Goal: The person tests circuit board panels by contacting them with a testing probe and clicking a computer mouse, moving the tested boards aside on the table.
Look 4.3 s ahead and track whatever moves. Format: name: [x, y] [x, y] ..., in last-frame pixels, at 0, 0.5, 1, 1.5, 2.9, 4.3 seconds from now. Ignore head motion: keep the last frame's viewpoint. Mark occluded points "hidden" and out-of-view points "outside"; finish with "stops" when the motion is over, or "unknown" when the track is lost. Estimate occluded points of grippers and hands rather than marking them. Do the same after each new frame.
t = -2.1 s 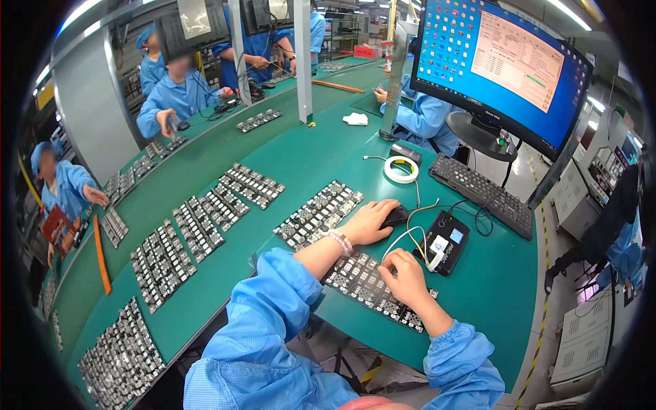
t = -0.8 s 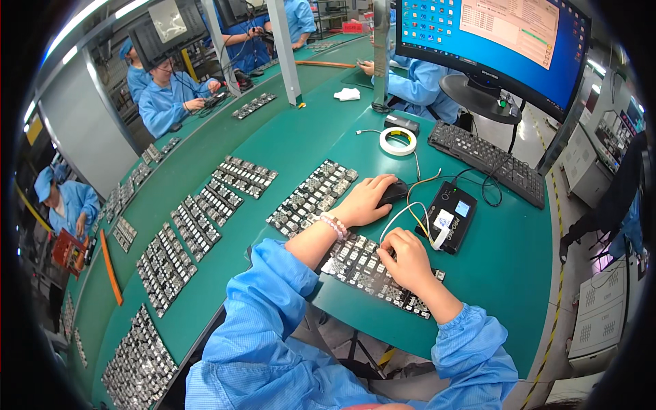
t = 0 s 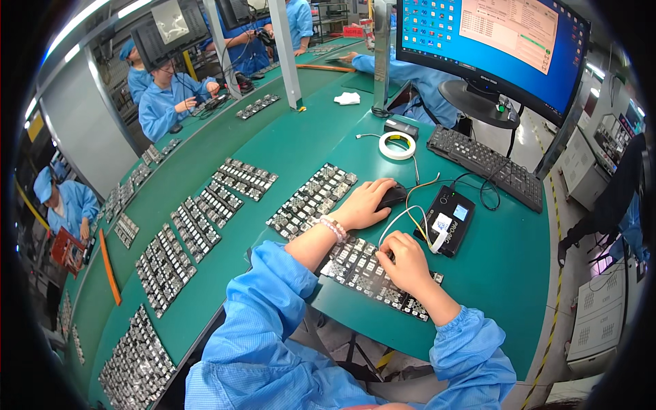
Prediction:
testing probe with white cable: [386, 252] [387, 251] [387, 251] [387, 251] [375, 245] [363, 237]

